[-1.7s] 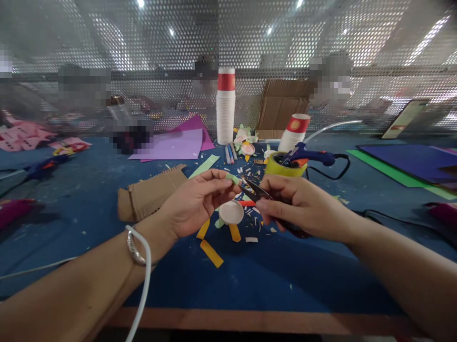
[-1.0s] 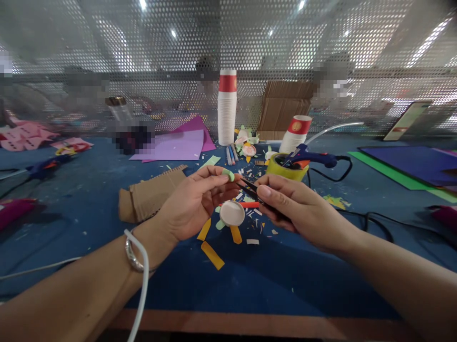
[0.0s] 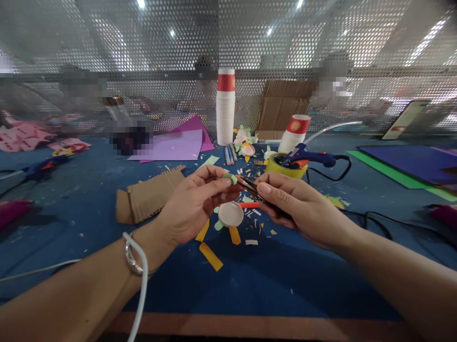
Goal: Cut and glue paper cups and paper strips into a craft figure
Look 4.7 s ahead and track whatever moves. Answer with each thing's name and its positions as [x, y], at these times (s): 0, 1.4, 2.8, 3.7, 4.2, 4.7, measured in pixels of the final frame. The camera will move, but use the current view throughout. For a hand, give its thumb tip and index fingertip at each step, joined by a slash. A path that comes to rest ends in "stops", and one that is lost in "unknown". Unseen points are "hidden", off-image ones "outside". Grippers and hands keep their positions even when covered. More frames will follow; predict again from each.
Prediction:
scissors with red and yellow handles: [271, 204] [266, 206] [279, 215] [285, 204] stops
white paper cup base with orange strips: [231, 214] [231, 214] [228, 215] [230, 217] [232, 196] [232, 181]
small light green paper piece: [231, 178] [242, 194] [257, 250] hidden hidden hidden
left hand: [236, 181]/[226, 180] [252, 199]/[228, 180] [238, 228]/[231, 199] [221, 207]/[214, 212] [225, 188]/[219, 194] [223, 179]/[219, 185]
right hand: [254, 182]/[259, 199] [250, 188]/[268, 214] [265, 218]/[275, 214] [251, 249]/[248, 243] [250, 246]/[247, 246] [250, 240]/[248, 245]

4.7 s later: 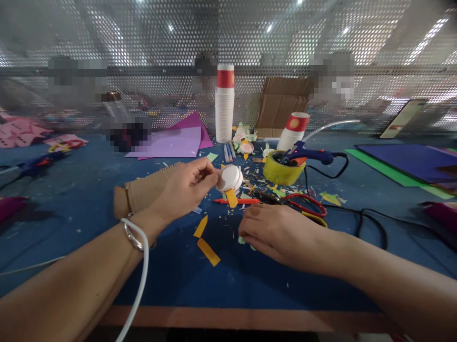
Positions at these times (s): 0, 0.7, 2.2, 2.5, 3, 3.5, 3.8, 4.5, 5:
white paper cup base with orange strips: [230, 178] [229, 179] [227, 179] [227, 182] [223, 200] [223, 218] [224, 220] [222, 221] [225, 204]
small light green paper piece: hidden hidden [259, 246] [257, 245] [254, 197] [241, 212] [240, 215] [238, 216] hidden
left hand: [221, 175]/[218, 181] [219, 176]/[209, 181] [220, 179]/[210, 177] [219, 181]/[210, 179] [218, 195]/[217, 188] [223, 209]/[222, 202] [223, 211]/[224, 203] [223, 209]/[224, 202] [222, 197]/[219, 190]
right hand: [247, 236]/[246, 241] [243, 235]/[242, 239] [260, 250]/[258, 241] [264, 251]/[266, 253] [263, 207]/[259, 209] [257, 222]/[247, 219] [256, 225]/[244, 224] [251, 227]/[241, 222] [255, 218]/[250, 213]

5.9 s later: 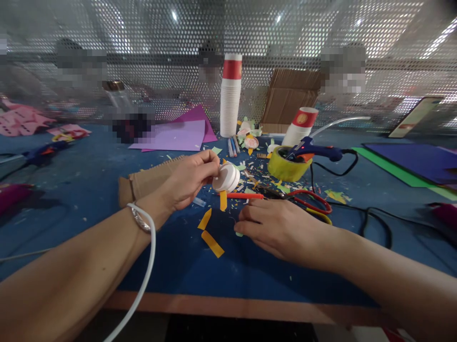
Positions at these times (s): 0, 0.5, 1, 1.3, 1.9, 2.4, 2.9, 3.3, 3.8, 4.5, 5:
white paper cup base with orange strips: [226, 178] [225, 172] [226, 172] [225, 173] [229, 174] [243, 178] [246, 181] [246, 184] [244, 184] [245, 183] [247, 187]
small light green paper piece: hidden hidden hidden hidden [231, 160] [240, 165] [240, 174] stops
small light green paper piece: [239, 233] [235, 232] [232, 230] [238, 221] [252, 196] [271, 166] [270, 167] [267, 170] [265, 169] [265, 169] [263, 174]
left hand: [222, 172]/[215, 168] [221, 169]/[215, 167] [222, 169]/[216, 167] [222, 170]/[216, 166] [227, 174]/[218, 151] [244, 186]/[230, 176] [247, 189]/[231, 182] [245, 190]/[230, 186] [239, 192]/[231, 187] [240, 191]/[230, 187] [240, 196]/[238, 191]
right hand: [247, 233]/[237, 234] [243, 236]/[234, 233] [238, 231]/[236, 230] [237, 225]/[235, 228] [260, 202]/[254, 207] [266, 170]/[268, 171] [264, 170]/[265, 174] [261, 173]/[264, 176] [259, 173]/[260, 175] [260, 171]/[261, 174] [260, 170]/[256, 171]

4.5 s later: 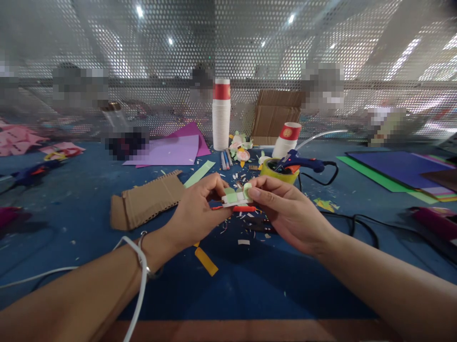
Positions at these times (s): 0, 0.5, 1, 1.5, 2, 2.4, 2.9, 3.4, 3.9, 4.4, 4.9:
white paper cup base with orange strips: [236, 199] [238, 202] [239, 211] [239, 212] [230, 195] [230, 196] [232, 199] [234, 197] [236, 201] [234, 199] [227, 189]
small light green paper piece: [230, 193] [233, 193] [229, 188] [225, 184] [220, 179] [223, 179] [225, 181] [227, 180] [231, 185] [225, 180] [219, 175]
small light green paper piece: [247, 190] [248, 193] [243, 199] [244, 196] [236, 180] [238, 182] hidden hidden hidden hidden hidden
left hand: [232, 206]/[222, 203] [233, 211]/[230, 206] [234, 215]/[233, 217] [238, 217]/[233, 215] [235, 202]/[229, 197] [236, 202]/[226, 199] [238, 204]/[228, 200] [239, 203]/[231, 200] [240, 212]/[233, 209] [238, 207]/[232, 202] [232, 191]/[229, 187]
right hand: [248, 188]/[249, 190] [249, 186]/[245, 187] [240, 201]/[242, 203] [242, 198]/[243, 203] [244, 191]/[241, 192] [245, 196]/[246, 181] [245, 203]/[235, 185] [246, 204]/[239, 178] [242, 208]/[235, 189] [245, 204]/[240, 183] [248, 192]/[253, 201]

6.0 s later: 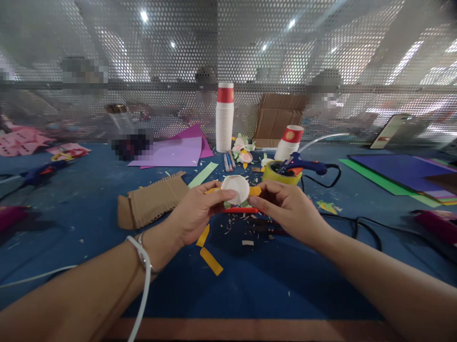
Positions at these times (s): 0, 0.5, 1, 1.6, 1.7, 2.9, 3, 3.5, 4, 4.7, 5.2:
white paper cup base with orange strips: [236, 190] [238, 192] [238, 157] hidden hidden [247, 158] stops
long light green paper strip: [203, 175] [203, 175] [203, 175] [203, 175] [203, 175] [202, 169] [203, 156] [226, 170] [242, 187] [225, 180] [242, 178]
left hand: [239, 192]/[234, 189] [243, 193]/[241, 193] [223, 183]/[214, 174] [208, 176]/[201, 167] [202, 173]/[197, 164] [200, 177]/[194, 173] [202, 171]/[194, 166] [235, 183]/[229, 180] [230, 204]/[229, 209] [230, 184]/[227, 185] [244, 200]/[252, 200]
right hand: [248, 198]/[252, 204] [253, 190]/[256, 201] [250, 158]/[255, 168] [234, 139]/[236, 141] unknown

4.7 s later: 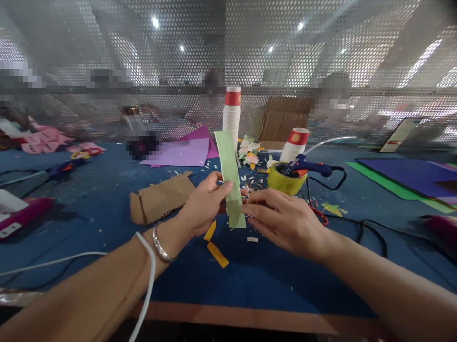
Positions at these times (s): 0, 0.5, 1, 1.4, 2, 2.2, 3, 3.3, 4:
long light green paper strip: [231, 179] [248, 177] [246, 182] [246, 188] [245, 191] [250, 199] [258, 203] stops
left hand: [236, 182]/[234, 183] [249, 197]/[258, 198] [260, 217]/[259, 218] [262, 220]/[260, 231] [250, 189]/[250, 197] [255, 202]/[253, 209] [265, 226]/[268, 218] [264, 225]/[268, 224] [270, 214]/[266, 206]
right hand: [254, 216]/[241, 212] [254, 202]/[262, 211] [256, 199]/[262, 206] [251, 206]/[259, 206] [251, 207]/[258, 208] [253, 202]/[258, 203] [259, 190]/[266, 178] [260, 189]/[262, 183] [261, 188]/[264, 189]

